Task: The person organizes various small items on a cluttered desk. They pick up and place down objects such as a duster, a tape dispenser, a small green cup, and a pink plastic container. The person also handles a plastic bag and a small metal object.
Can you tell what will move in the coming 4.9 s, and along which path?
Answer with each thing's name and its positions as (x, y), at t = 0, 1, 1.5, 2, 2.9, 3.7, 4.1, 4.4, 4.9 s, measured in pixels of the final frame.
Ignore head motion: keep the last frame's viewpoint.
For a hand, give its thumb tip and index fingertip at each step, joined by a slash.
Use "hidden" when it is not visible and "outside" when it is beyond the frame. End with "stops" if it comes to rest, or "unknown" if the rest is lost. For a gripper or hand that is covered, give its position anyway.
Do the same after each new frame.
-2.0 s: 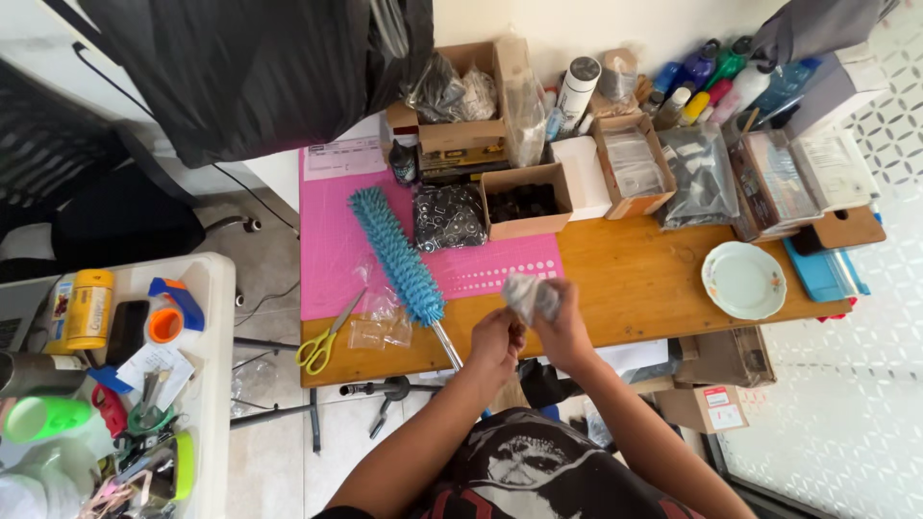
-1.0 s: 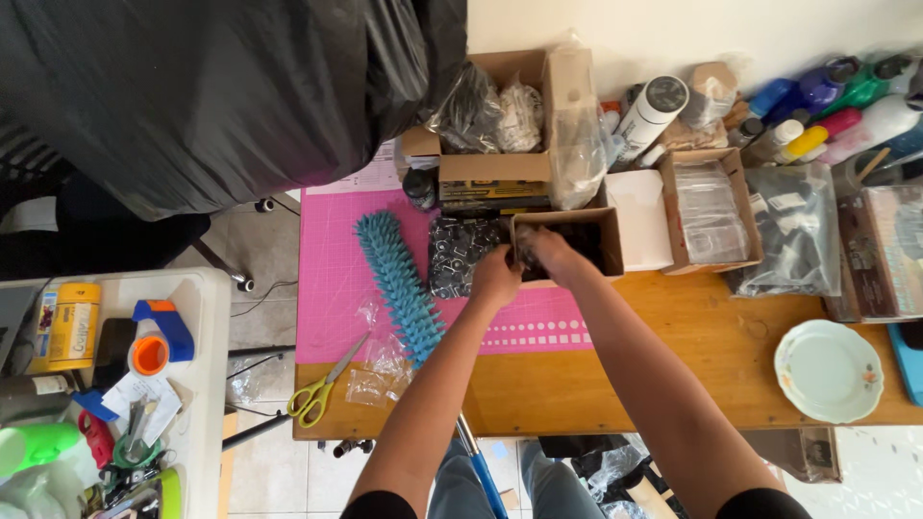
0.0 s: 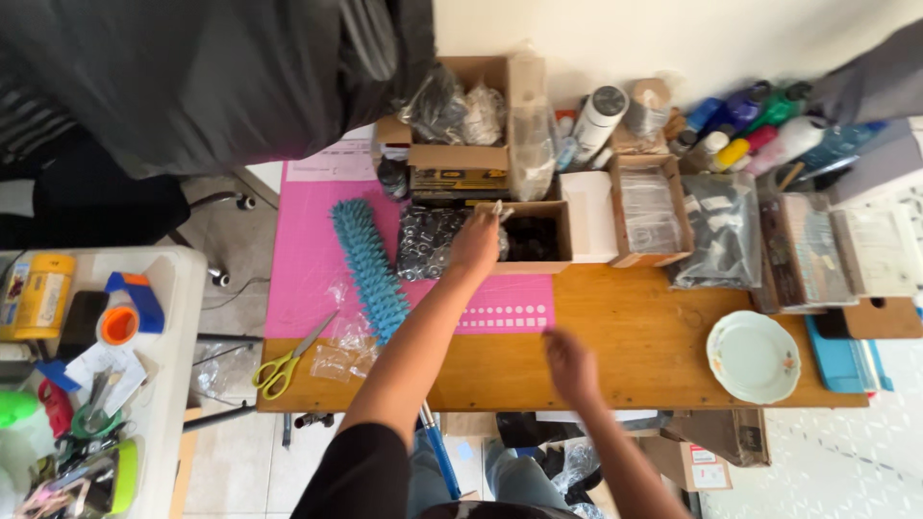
small bundled plastic bag: (498, 231) (490, 244) (486, 252) stops
left hand: (495, 227)/(495, 218) (499, 230)/(499, 229) (524, 260)/(521, 259) (463, 406)/(455, 389) outside outside outside outside outside
right hand: (551, 343)/(546, 331) (608, 408)/(604, 394) (579, 379)/(573, 366) (550, 391)/(547, 381) (232, 449)/(234, 428) (135, 423)/(137, 413) (65, 470)/(70, 456) outside/(41, 518) outside

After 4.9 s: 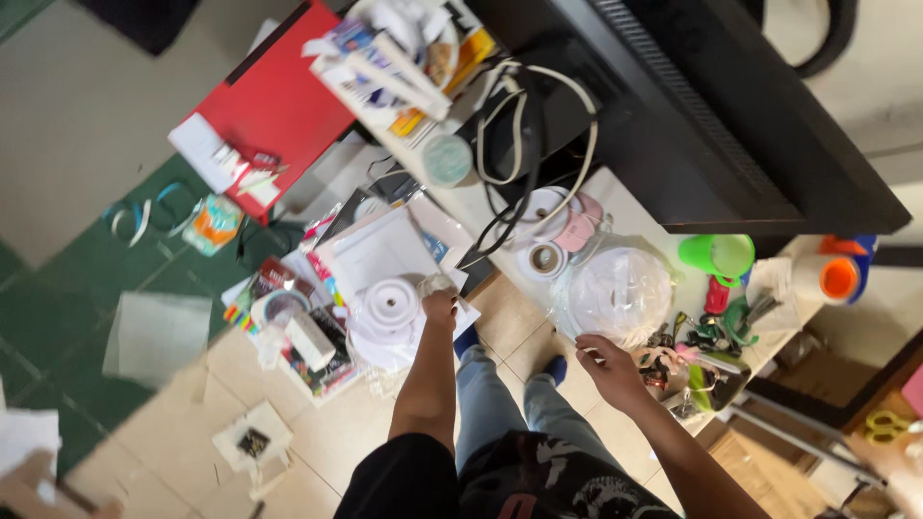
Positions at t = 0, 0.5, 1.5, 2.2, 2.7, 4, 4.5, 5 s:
small coil of pale cord: (437, 287) (420, 246) hidden hidden hidden hidden hidden hidden
left hand: (443, 276)/(444, 278) (419, 249)/(399, 241) (705, 462)/(713, 436) (904, 493)/outside outside outside outside (855, 476)/(840, 460)
right hand: (577, 355)/(577, 341) (600, 388)/(599, 375) outside outside outside outside outside outside

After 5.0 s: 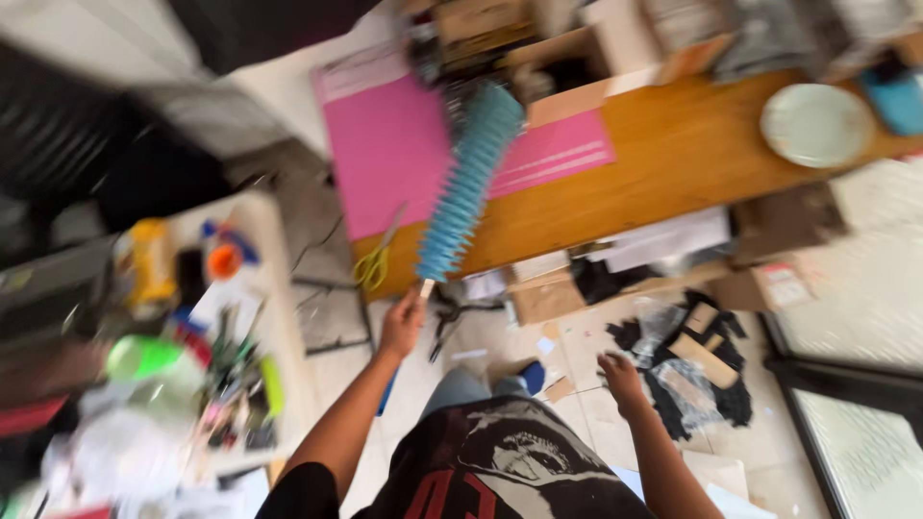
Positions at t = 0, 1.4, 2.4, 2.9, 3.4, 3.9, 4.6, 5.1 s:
blue microfiber duster: (459, 209) (492, 357) (507, 215) stops
yellow-handled scissors: (378, 257) (608, 370) (459, 190) stops
red long-necked lighter: (192, 348) (192, 348) (192, 348) (192, 348) (192, 348) (192, 348) (234, 342) (219, 356)
left hand: (425, 292)/(428, 286) (437, 361)/(457, 345) (340, 447)/(325, 428) (221, 468)/(172, 463) (181, 413)/(175, 410) (221, 369)/(217, 364) (249, 344)/(235, 351) (231, 364)/(218, 363)
right hand: (590, 344)/(593, 341) (618, 339)/(639, 338) (425, 198)/(421, 173) (269, 379)/(240, 353) (262, 345)/(259, 323) (268, 320)/(271, 301) (212, 326)/(218, 308) (188, 328)/(205, 322)

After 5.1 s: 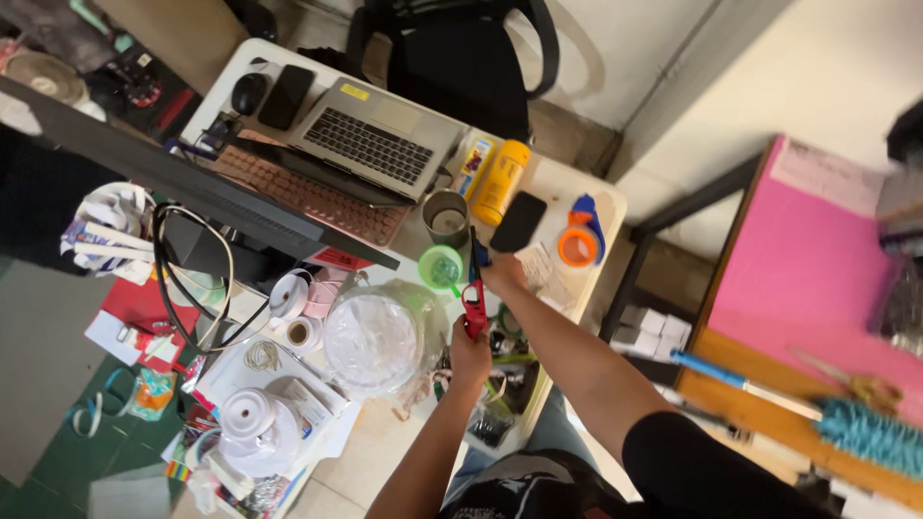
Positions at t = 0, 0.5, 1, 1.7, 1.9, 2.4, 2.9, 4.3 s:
red long-necked lighter: (475, 306) (466, 394) (579, 389) (790, 332) (803, 312) (831, 306) (845, 306) (822, 292)
small blue tool: (482, 257) (505, 289) (671, 399) (910, 457) (884, 431) (876, 314) (882, 288) (878, 288)
left hand: (482, 323)/(467, 310) (463, 426)/(458, 388) (579, 397)/(582, 368) (790, 324)/(767, 299) (804, 305)/(778, 282) (824, 312)/(811, 283) (806, 329)/(820, 287) (795, 317)/(780, 268)
right hand: (476, 264)/(486, 267) (499, 279)/(504, 276) (660, 394)/(662, 388) (875, 451)/(862, 432) (845, 429)/(841, 414) (832, 319)/(842, 316) (820, 320)/(848, 297) (838, 444)/(861, 443)

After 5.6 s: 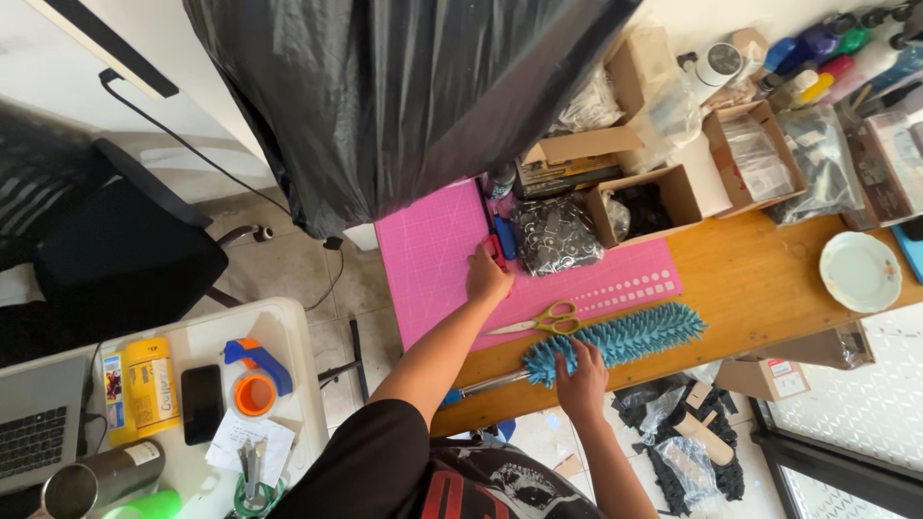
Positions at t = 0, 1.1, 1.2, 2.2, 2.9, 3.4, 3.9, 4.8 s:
small green cup: (149, 509) (149, 509) (149, 509) (148, 492) (201, 472) (433, 262) (549, 253) (682, 366)
left hand: (512, 267)/(481, 239) (373, 455)/(346, 440) (350, 479)/(325, 465) (206, 471)/(200, 481) (244, 479)/(257, 471) (446, 277)/(450, 277) (543, 282)/(547, 294) (625, 374)/(622, 376)
right hand: (558, 355)/(571, 339) (456, 357)/(453, 334) (430, 383)/(425, 360) (422, 500)/(423, 473) (493, 510)/(505, 493) (568, 436)/(572, 430) (617, 467)/(620, 462) (649, 384)/(697, 349)

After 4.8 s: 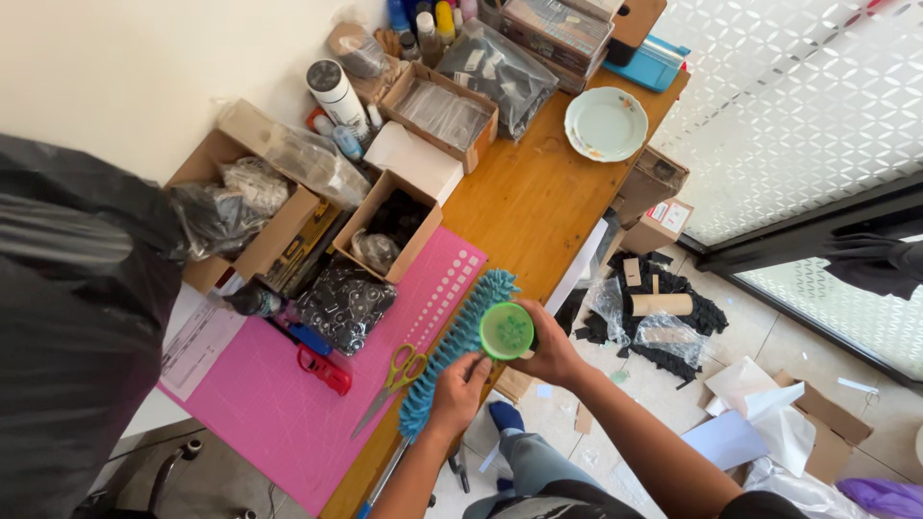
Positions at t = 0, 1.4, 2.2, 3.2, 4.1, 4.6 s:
small green cup: (506, 330) (392, 511) (552, 266) (623, 59) (606, 89) hidden
left hand: (488, 362)/(492, 360) (421, 498)/(429, 486) (539, 307)/(544, 308) (595, 98)/(587, 110) (425, 451)/(407, 453) outside
right hand: (503, 360)/(513, 302) (544, 446)/(533, 411) (583, 227)/(584, 217) (607, 185)/(600, 189) (496, 267)/(494, 274) outside

